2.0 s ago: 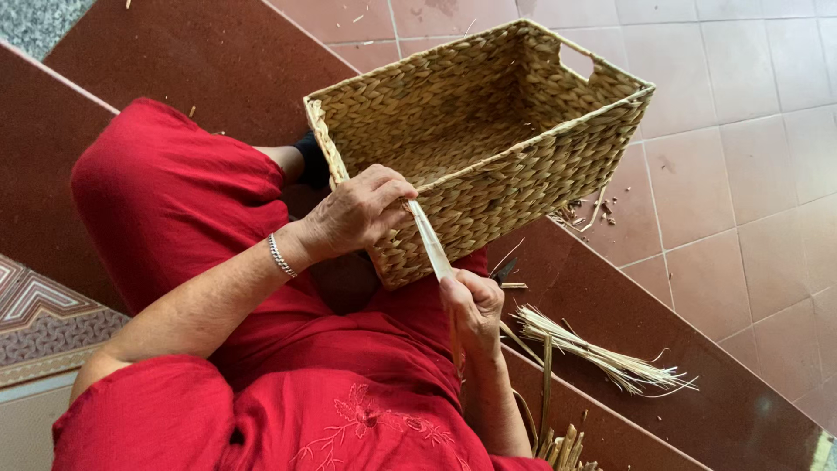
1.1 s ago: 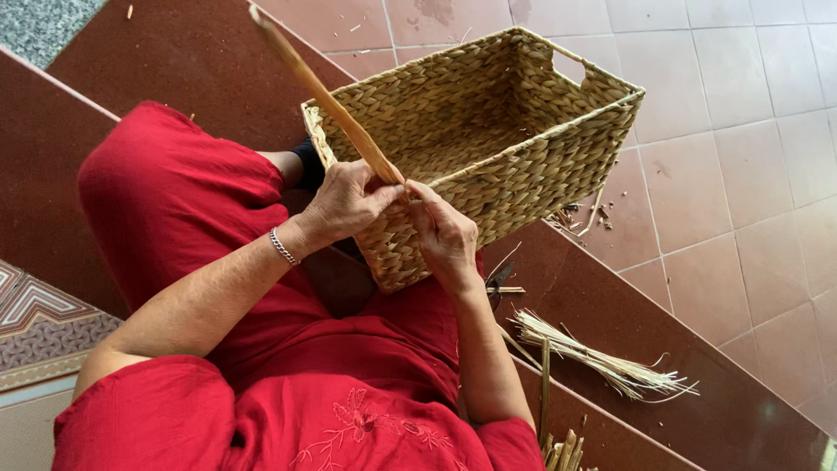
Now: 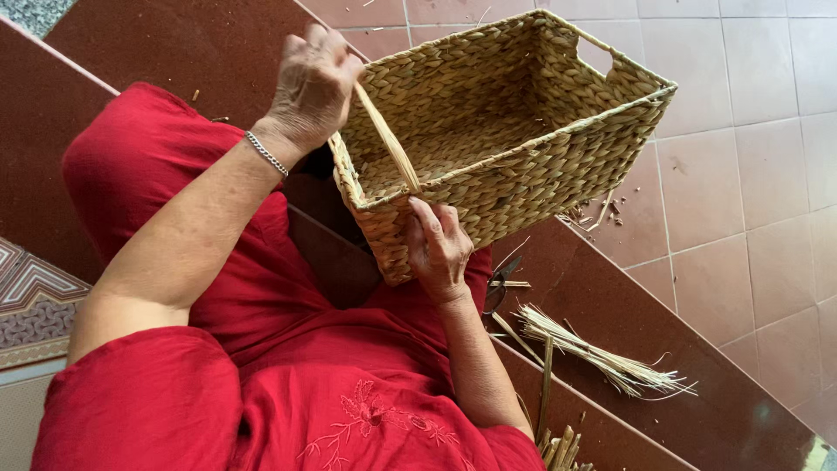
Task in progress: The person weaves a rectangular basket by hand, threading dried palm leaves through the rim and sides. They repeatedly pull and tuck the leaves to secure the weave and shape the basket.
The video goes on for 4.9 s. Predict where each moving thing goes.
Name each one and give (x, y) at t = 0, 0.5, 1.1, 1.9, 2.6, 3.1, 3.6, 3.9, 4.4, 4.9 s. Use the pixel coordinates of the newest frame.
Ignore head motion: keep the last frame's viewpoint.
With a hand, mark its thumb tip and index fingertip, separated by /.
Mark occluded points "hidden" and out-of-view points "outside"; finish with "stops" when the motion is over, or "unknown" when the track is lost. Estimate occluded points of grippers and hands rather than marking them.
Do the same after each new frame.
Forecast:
flat dried palm leaf strip: (377, 120) (389, 129) (397, 135) (397, 138) (392, 140) (399, 140) (403, 141) (407, 157) (401, 156) (405, 147)
left hand: (349, 81)/(355, 76) (399, 156)/(402, 155) (405, 187)/(412, 175) (402, 188)/(411, 174) (406, 185)/(420, 164) (404, 184)/(414, 176) (406, 187)/(416, 178) (412, 194)/(417, 185) (404, 189)/(417, 170) (405, 185)/(419, 171)
right hand: (418, 218)/(418, 198) (425, 219)/(418, 197) (427, 222)/(419, 197) (415, 217)/(419, 199) (408, 203)/(416, 198) (410, 203)/(416, 201) (418, 203)/(423, 197) (416, 199)/(427, 198) (407, 207)/(416, 201) (410, 206)/(417, 198)

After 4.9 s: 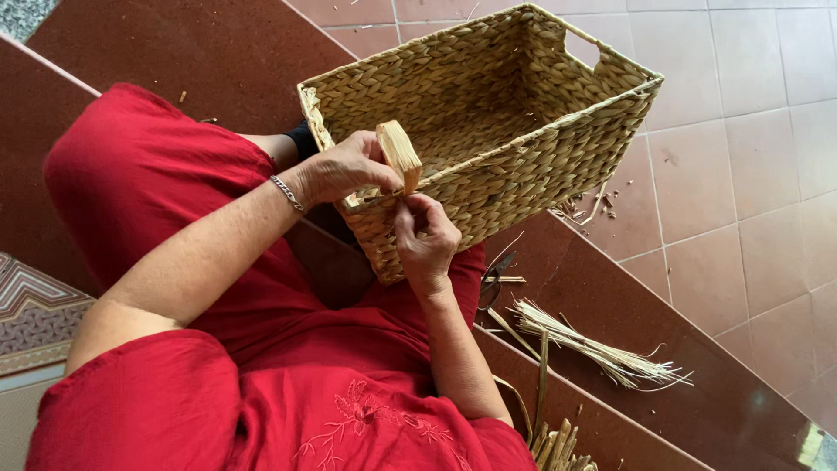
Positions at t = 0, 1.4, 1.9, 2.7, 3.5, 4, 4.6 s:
flat dried palm leaf strip: (396, 144) (408, 251) (400, 264) (391, 257) (332, 106) (356, 119) (361, 129)
left hand: (397, 182)/(410, 168) (402, 202)/(399, 182) (389, 202)/(395, 184) (375, 212)/(387, 181) (390, 174)/(392, 183) (372, 150)/(364, 118) (334, 112)/(338, 126)
right hand: (403, 203)/(410, 196) (423, 300)/(429, 269) (391, 247)/(397, 258) (380, 260)/(391, 277) (411, 197)/(418, 170) (398, 181)/(404, 185) (402, 217)/(396, 197)

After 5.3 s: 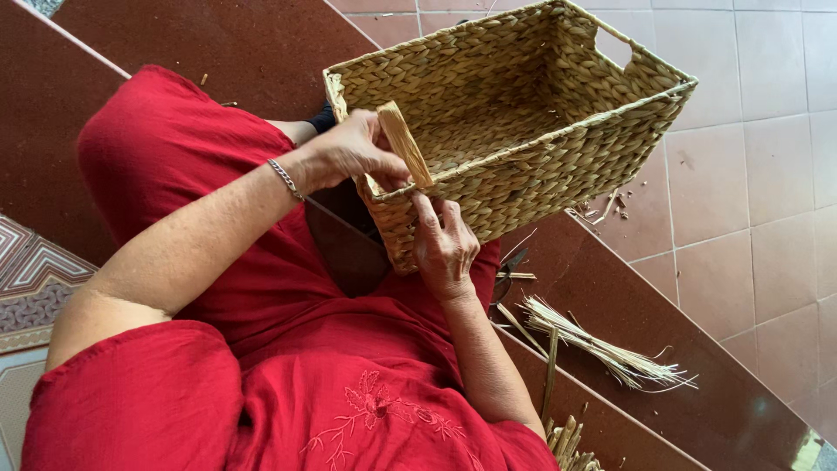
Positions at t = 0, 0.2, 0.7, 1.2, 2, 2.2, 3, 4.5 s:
flat dried palm leaf strip: (399, 131) (403, 130) (408, 132) (405, 136) (410, 173) (418, 228) (414, 241) (356, 126)
left hand: (407, 167)/(413, 152) (405, 181)/(414, 165) (405, 180)/(420, 168) (406, 182)/(419, 168) (405, 186)/(423, 169) (404, 191)/(425, 174) (415, 200)/(414, 181) (371, 136)/(351, 91)
right hand: (430, 216)/(420, 192) (429, 217)/(417, 192) (429, 219)/(419, 191) (412, 198)/(422, 190) (420, 223)/(425, 228) (429, 261)/(434, 262) (404, 234)/(410, 248) (423, 213)/(428, 190)

